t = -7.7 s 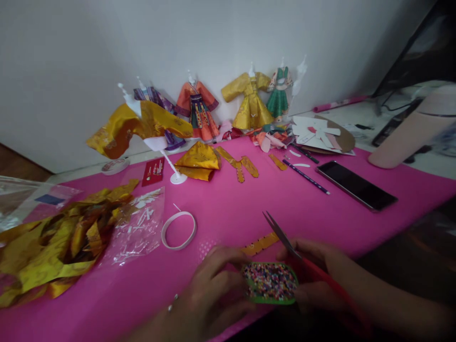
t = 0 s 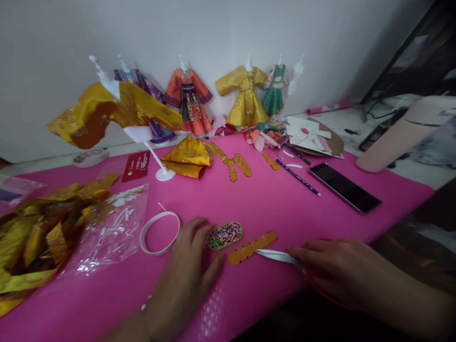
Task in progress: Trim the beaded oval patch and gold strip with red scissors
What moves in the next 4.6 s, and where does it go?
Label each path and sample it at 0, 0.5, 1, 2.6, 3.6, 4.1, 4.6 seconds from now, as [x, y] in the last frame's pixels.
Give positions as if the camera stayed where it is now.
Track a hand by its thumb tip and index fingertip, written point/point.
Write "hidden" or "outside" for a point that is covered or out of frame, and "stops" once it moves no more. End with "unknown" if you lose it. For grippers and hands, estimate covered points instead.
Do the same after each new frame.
red-handled scissors: [303, 265] [303, 265] hidden [301, 254] stops
left hand: [217, 248]/[216, 228] [233, 292]/[250, 286] [232, 296]/[248, 292] [223, 268]/[239, 264] [216, 251]/[222, 233] [213, 252]/[220, 234] [210, 247]/[218, 233]

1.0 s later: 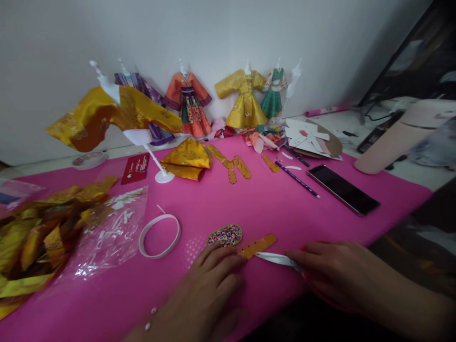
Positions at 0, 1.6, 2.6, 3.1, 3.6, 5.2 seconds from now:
green oval box of colorful beads: [224, 237] [224, 237] [223, 241] [220, 242] [216, 241] [211, 255]
left hand: [231, 300]/[247, 296] [222, 271]/[238, 268] [216, 254]/[222, 236] [213, 255]/[219, 237] [209, 250]/[218, 236] [206, 271]/[226, 233]

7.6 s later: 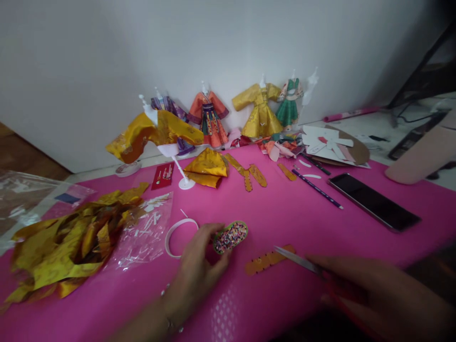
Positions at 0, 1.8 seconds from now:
red-handled scissors: [324, 274] [342, 282]
green oval box of colorful beads: [229, 237] [253, 272]
left hand: [223, 248]/[228, 232] [239, 281]/[253, 259]
right hand: [322, 290]/[300, 274] [329, 299]/[313, 284]

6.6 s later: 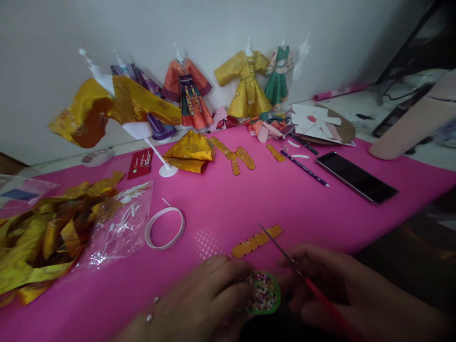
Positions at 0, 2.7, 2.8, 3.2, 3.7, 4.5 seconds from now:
red-handled scissors: hidden hidden hidden [308, 278] [321, 288] [307, 294]
green oval box of colorful beads: [256, 293] [256, 294] [256, 294] [257, 292] [245, 273] [248, 274]
left hand: [246, 304]/[257, 293] [245, 305]/[257, 299] [246, 306]/[259, 297] [246, 306]/[255, 298] [240, 286]/[249, 272] [246, 286]/[251, 272]

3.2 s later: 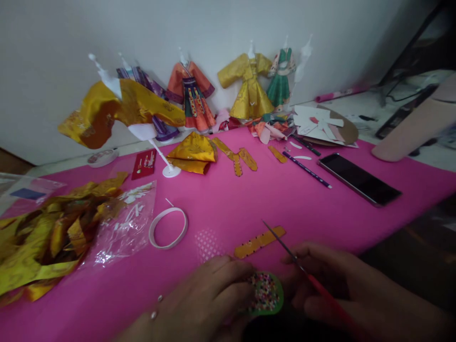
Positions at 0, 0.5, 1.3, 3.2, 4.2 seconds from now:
red-handled scissors: [311, 278] [324, 290] [310, 295] [314, 264] [314, 264]
green oval box of colorful beads: [259, 293] [248, 273] [251, 274] [222, 233] [220, 232]
left hand: [249, 306]/[258, 298] [243, 286]/[252, 272] [249, 286]/[254, 272] [222, 243]/[227, 227] [243, 295]/[261, 272]
right hand: [287, 301]/[272, 274] [330, 306]/[296, 280] [321, 294]/[289, 276] [327, 264]/[313, 271] [324, 262]/[303, 263]

